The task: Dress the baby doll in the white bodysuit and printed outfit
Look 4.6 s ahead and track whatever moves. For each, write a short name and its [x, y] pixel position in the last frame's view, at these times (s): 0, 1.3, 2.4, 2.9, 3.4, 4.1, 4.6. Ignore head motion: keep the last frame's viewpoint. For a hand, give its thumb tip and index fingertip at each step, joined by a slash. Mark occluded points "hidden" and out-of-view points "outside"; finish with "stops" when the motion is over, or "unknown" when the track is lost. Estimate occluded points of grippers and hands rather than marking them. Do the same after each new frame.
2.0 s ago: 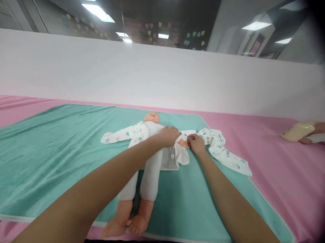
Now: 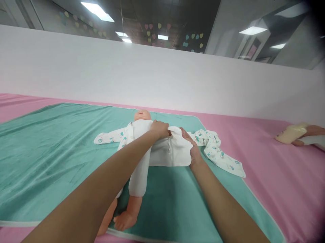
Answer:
baby doll with white cloth body: [138, 150] [137, 152] [147, 144] stops
white printed baby shirt: [155, 143] [142, 138] [148, 131] stops
white printed baby pants: [218, 153] [218, 153] [218, 153] [218, 153] [218, 153] [220, 149] [153, 167]
left hand: [171, 132]/[166, 130] [125, 143]/[124, 137] [137, 137]/[134, 132] [136, 137]/[134, 132] [135, 137]/[134, 131] [134, 136]/[133, 132] [134, 141]/[135, 135]
right hand: [182, 131]/[180, 129] [150, 151]/[150, 153] unknown

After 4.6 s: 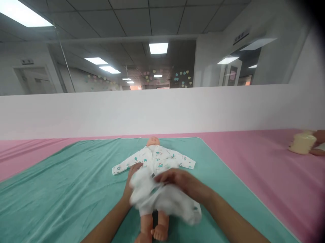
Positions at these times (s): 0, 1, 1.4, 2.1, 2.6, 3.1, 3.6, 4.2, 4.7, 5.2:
white printed baby pants: [162, 196] [156, 224] [162, 227] outside [167, 231] [165, 228] outside [160, 231] [165, 220] [154, 236]
left hand: [143, 171]/[143, 165] [147, 174]/[149, 171] [140, 239]/[140, 225] [146, 239]/[142, 220] [144, 197]/[149, 182] [155, 183]/[155, 178] outside/[176, 225] [159, 221]/[164, 204] [163, 239]/[166, 222] [152, 203]/[154, 188]
right hand: [175, 176]/[164, 178] [182, 165]/[181, 164] [182, 173]/[182, 176] [203, 209]/[199, 207] [184, 167]/[173, 175] [174, 186]/[166, 190] [178, 185]/[165, 193] [169, 205]/[154, 209] [174, 198]/[161, 199] outside

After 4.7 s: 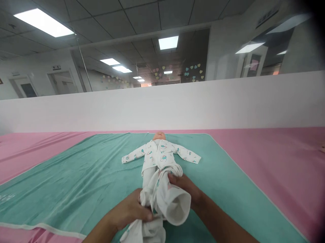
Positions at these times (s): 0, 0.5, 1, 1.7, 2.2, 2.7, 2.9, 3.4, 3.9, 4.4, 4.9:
white printed baby pants: [160, 199] [150, 210] [147, 202] [146, 203] [151, 215] [156, 226] [155, 224] [154, 220] [160, 220] [145, 201] [144, 200]
left hand: [156, 212]/[162, 202] [149, 184]/[154, 174] [150, 204]/[154, 186] [137, 194]/[144, 179] [154, 211]/[154, 182] [149, 221]/[158, 203] [147, 219]/[159, 201] [159, 203]/[158, 191] [168, 209]/[168, 192] [145, 167]/[147, 161] [141, 179]/[146, 172]
right hand: [169, 181]/[158, 182] outside/[151, 235] [156, 229]/[145, 210] [160, 191]/[166, 201] [152, 204]/[150, 201] [170, 207]/[168, 207] [167, 202]/[166, 203] [167, 204]/[163, 191] [166, 203]/[162, 196] [177, 185]/[170, 178] [168, 173]/[168, 172]

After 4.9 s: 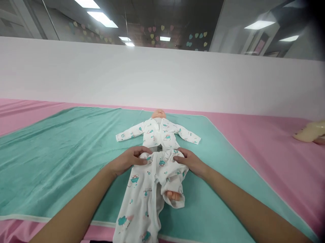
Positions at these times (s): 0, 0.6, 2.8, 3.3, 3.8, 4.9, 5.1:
white printed baby pants: [151, 182] [151, 185] [158, 173] stops
left hand: [148, 161]/[151, 152] [145, 162]/[147, 152] [148, 152]/[156, 161] [151, 155]/[159, 157] [150, 155]/[157, 154] [149, 161]/[154, 150] [153, 160]/[157, 150]
right hand: [177, 154]/[174, 153] [160, 159]/[161, 156] [156, 169]/[151, 161] [157, 183]/[150, 170] [156, 172]/[152, 165] [157, 161]/[152, 150] [158, 156]/[154, 147]

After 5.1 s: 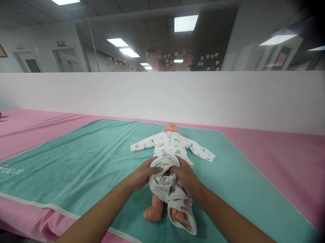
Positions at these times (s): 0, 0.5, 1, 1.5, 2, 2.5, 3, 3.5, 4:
white printed baby pants: [169, 185] [171, 186] [163, 211] [166, 206] [164, 196] [165, 194] [165, 195] [168, 192] [168, 192]
left hand: [163, 171]/[167, 162] [162, 167]/[164, 157] [156, 213]/[148, 209] [160, 213]/[163, 190] [148, 196]/[145, 179] [155, 214]/[146, 204] [153, 218]/[153, 209] [166, 162]/[164, 147] [133, 147]/[132, 143]
right hand: [168, 168]/[164, 159] [168, 174]/[162, 165] [160, 209]/[164, 186] [166, 204]/[164, 186] unknown

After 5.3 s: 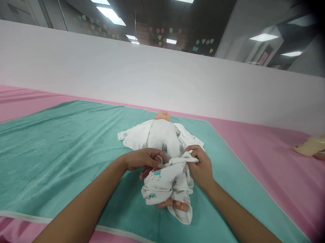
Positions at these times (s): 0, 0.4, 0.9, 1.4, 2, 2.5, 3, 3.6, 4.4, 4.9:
baby doll with white cloth body: [165, 148] [165, 148] [165, 148] [164, 143] [164, 144] [163, 142] [160, 143] [162, 148] stops
white printed baby shirt: [162, 135] [162, 135] [162, 135] [162, 135] [162, 135] [162, 135] [162, 135] [162, 135] [165, 129] [165, 124]
white printed baby pants: [169, 181] [168, 176] [166, 169] [164, 162] [165, 162] [162, 156] [156, 158] [160, 165] [161, 170] [161, 170]
left hand: [163, 168]/[169, 166] [155, 156]/[150, 155] [152, 140]/[154, 134] [153, 133]/[152, 137] [151, 149]/[154, 144] [151, 139]/[151, 137] [146, 138]/[142, 136] [146, 136]/[148, 134] [151, 124]/[148, 125] [159, 134]/[157, 134]
right hand: [188, 158]/[193, 162] [185, 158]/[178, 144] [177, 142]/[171, 136] [176, 136]/[176, 131] [177, 134]/[175, 132] [176, 133]/[168, 136] [174, 138]/[172, 134] [177, 142]/[176, 137] [168, 135]/[168, 134] [164, 133]/[164, 135]

